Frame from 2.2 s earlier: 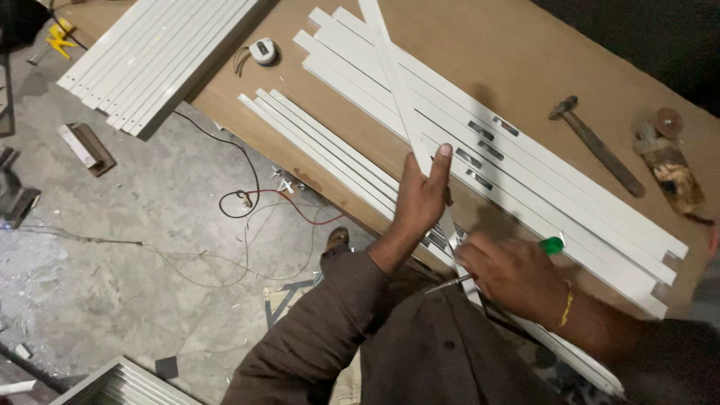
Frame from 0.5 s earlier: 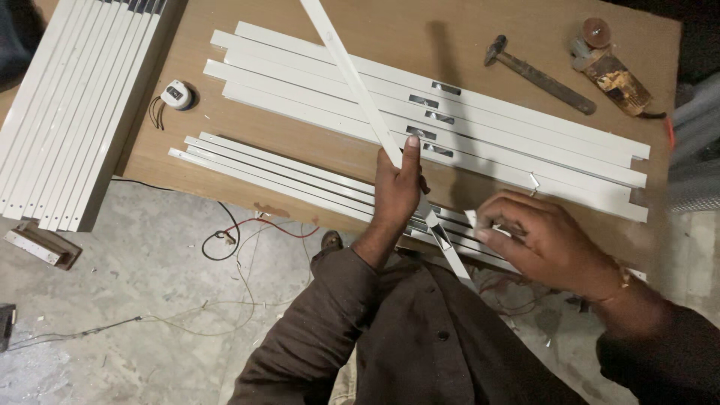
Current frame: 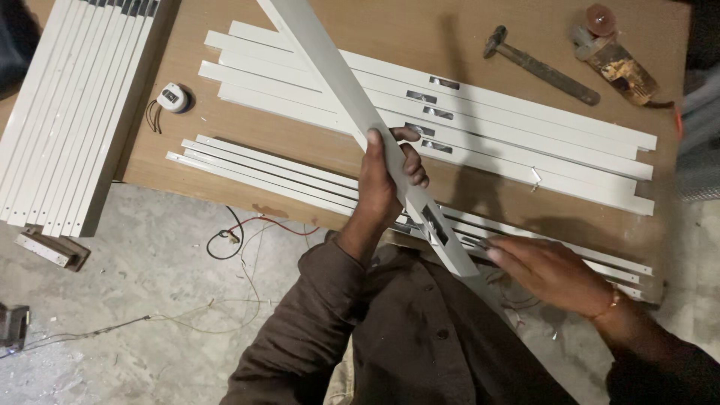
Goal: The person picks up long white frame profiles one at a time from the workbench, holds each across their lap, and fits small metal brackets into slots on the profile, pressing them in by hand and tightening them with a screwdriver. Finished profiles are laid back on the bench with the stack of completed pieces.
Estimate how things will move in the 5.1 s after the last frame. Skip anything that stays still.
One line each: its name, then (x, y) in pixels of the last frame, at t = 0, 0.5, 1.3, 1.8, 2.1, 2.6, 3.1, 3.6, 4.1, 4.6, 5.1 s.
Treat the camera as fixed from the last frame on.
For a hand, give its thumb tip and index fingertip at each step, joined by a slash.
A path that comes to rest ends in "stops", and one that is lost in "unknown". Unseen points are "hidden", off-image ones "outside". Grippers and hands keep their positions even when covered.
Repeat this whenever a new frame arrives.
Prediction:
long white slotted frame profile: (433, 225) (435, 226) (463, 240) (441, 218) (432, 212) (425, 216) (432, 217) (429, 219) (432, 214) (395, 206) (428, 200)
green-handled screwdriver: (512, 256) (497, 262) (527, 232) (530, 230) (480, 225) (478, 234) (482, 235) (472, 223) (474, 228) (601, 316) (531, 243)
left hand: (368, 132)/(413, 139) (365, 137)/(420, 137) (406, 140)/(478, 147) (389, 106)/(410, 139) (391, 105)/(408, 135) (382, 115)/(402, 141) (394, 115)/(406, 147) (393, 121)/(404, 151) (394, 129)/(405, 157) (331, 141)/(344, 155) (369, 162)/(386, 179)
right hand: (495, 260)/(486, 247) (464, 256)/(461, 250) (487, 256)/(493, 247) (476, 231)/(478, 213) (445, 240)/(433, 219) (442, 233)/(430, 229) (449, 230)/(440, 225) (441, 222)/(435, 216) (440, 221)/(439, 216) (562, 318)/(555, 308) (501, 241)/(499, 225)

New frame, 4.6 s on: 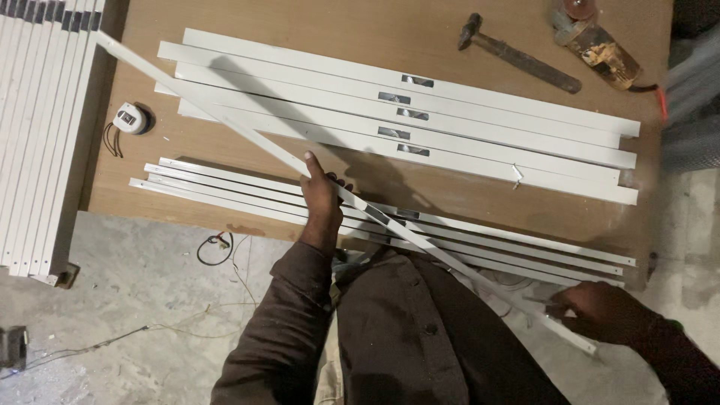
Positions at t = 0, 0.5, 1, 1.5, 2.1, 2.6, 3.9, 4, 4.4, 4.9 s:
long white slotted frame profile: (378, 215) (413, 204) (407, 210) stops
long white slotted frame profile: (413, 150) (413, 150) (413, 150) (413, 150) (413, 150) (413, 150) (407, 168) (409, 183) (403, 209) (399, 227)
green-handled screwdriver: (585, 311) (517, 237) (513, 225) (542, 188) (537, 193) (526, 186) (458, 189) (463, 200) (538, 241) (498, 262)
left hand: (307, 154)/(323, 165) (349, 170)/(369, 184) (384, 205)/(367, 182) (378, 220)/(361, 195) (374, 222)/(360, 196) (374, 221)/(360, 195) (348, 181)/(356, 180) (335, 168)/(360, 162) (308, 150)/(354, 160) (327, 157)/(356, 143)
right hand: (548, 314)/(541, 303) (487, 237)/(485, 220) (484, 232)/(484, 221) (506, 196)/(529, 173) (512, 188)/(520, 187) (503, 181)/(509, 179) (422, 192)/(430, 175) (421, 207)/(434, 188) (494, 227)/(492, 220) (446, 260)/(438, 232)

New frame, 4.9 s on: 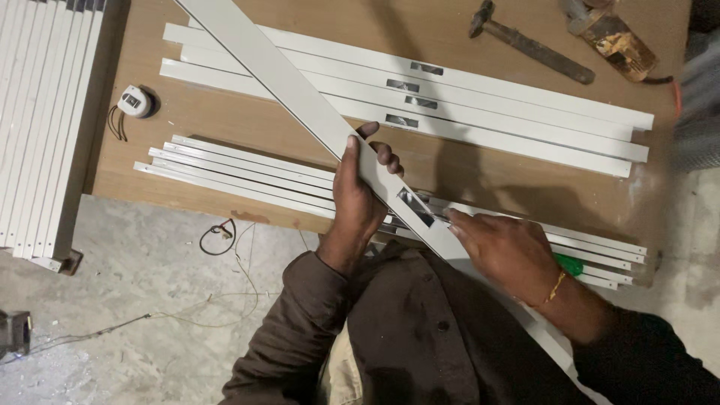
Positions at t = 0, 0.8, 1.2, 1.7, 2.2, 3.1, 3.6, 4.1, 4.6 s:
long white slotted frame profile: (415, 207) (406, 233) (410, 241) (415, 249) (424, 252) (428, 238) (439, 233) (451, 229) (444, 224)
green-handled screwdriver: (506, 242) (470, 264) (464, 283) (461, 290) (471, 321) (510, 248) (538, 225) (544, 224) (537, 229)
left hand: (349, 140)/(375, 128) (311, 165)/(369, 174) (318, 171)/(373, 181) (353, 206)/(393, 201) (399, 234)/(421, 224) (321, 129)/(395, 153) (318, 114)/(389, 138) (345, 110)/(414, 129) (339, 106)/(403, 136)
right hand: (457, 240)/(449, 214) (430, 259)/(422, 227) (424, 262)/(422, 238) (429, 263)/(426, 254) (440, 268)/(429, 256) (460, 252)/(435, 226) (474, 249)/(465, 221) (481, 232)/(477, 215) (474, 220)/(474, 210)

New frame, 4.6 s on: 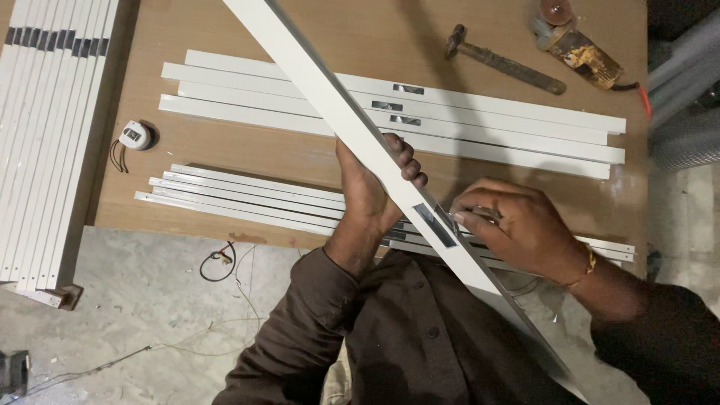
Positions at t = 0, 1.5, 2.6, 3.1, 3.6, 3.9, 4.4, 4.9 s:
long white slotted frame profile: (434, 225) (435, 224) (431, 231) (442, 235) (446, 197) (437, 199) (435, 217) (428, 231)
green-handled screwdriver: (512, 223) (509, 232) (542, 260) (544, 278) (494, 254) (498, 248) (498, 262) (499, 265)
left hand: (337, 129)/(393, 151) (344, 133)/(401, 155) (350, 138)/(404, 167) (348, 123)/(388, 153) (431, 191)/(429, 187) (425, 186)/(427, 182) (422, 196)/(428, 204) (406, 210)/(416, 232)
right hand: (458, 219)/(458, 211) (461, 220)/(464, 218) (520, 238)/(518, 233) (507, 289)/(502, 276) (467, 257)/(460, 243) (462, 258)/(448, 231) (459, 274)/(453, 247) (461, 286)/(454, 267)

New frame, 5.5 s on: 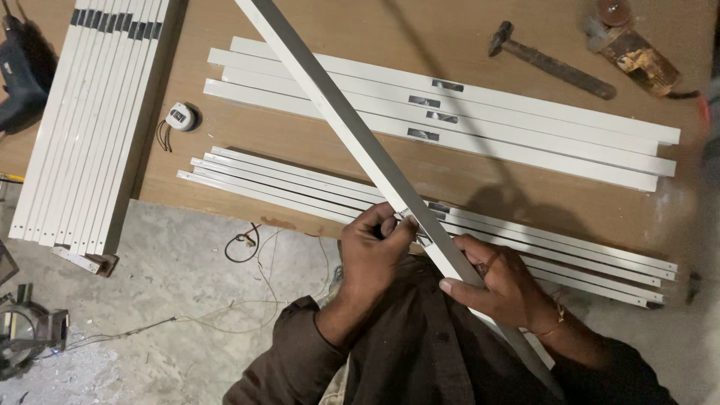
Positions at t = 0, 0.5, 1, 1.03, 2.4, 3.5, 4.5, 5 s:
long white slotted frame profile: (417, 228) (412, 231) (393, 226) (391, 225) (368, 215) (471, 210) (434, 203) (432, 208)
green-handled screwdriver: (491, 276) (483, 278) hidden hidden hidden hidden (496, 203) (465, 157)
left hand: (412, 221)/(414, 212) (408, 221)/(407, 228) (391, 221)/(397, 219) (391, 220)/(396, 219) (377, 208)/(380, 212) (452, 203)/(456, 215) (336, 281)/(332, 285) (356, 256)/(343, 248)
right hand: (445, 286)/(442, 254) (439, 286)/(435, 259) (419, 287)/(428, 252) (418, 287)/(427, 252) (403, 275)/(414, 245) (510, 261)/(492, 213) (459, 207)/(455, 197) (434, 155)/(438, 150)

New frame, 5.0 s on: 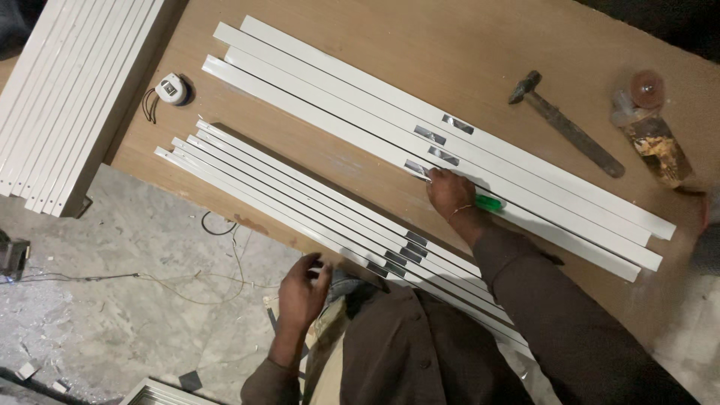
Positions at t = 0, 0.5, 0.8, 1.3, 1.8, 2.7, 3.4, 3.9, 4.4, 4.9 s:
long white slotted frame profile: (420, 170) (420, 263) (430, 283) (439, 304) (446, 314) (438, 293) (419, 288) (442, 298) (454, 297) (435, 286)
green-handled screwdriver: (459, 192) (498, 275) (529, 258) (536, 247) (541, 246) (522, 264) (483, 301) (532, 296) (527, 302) (504, 285)
left hand: (328, 270)/(317, 258) (326, 174)/(370, 171) (332, 170)/(391, 168) (336, 169)/(407, 170) (342, 171)/(415, 175) (341, 166)/(405, 164) (318, 147)/(396, 155) (324, 140)/(435, 142) (334, 136)/(442, 148) (319, 148)/(390, 178)
right hand: (429, 183)/(434, 179) (451, 276)/(453, 250) (466, 273)/(461, 256) (460, 274)/(467, 263) (476, 278)/(468, 261) (444, 304)/(454, 266) (505, 332)/(483, 295) (556, 344)/(530, 296) (560, 343)/(526, 300) (524, 312)/(493, 284)

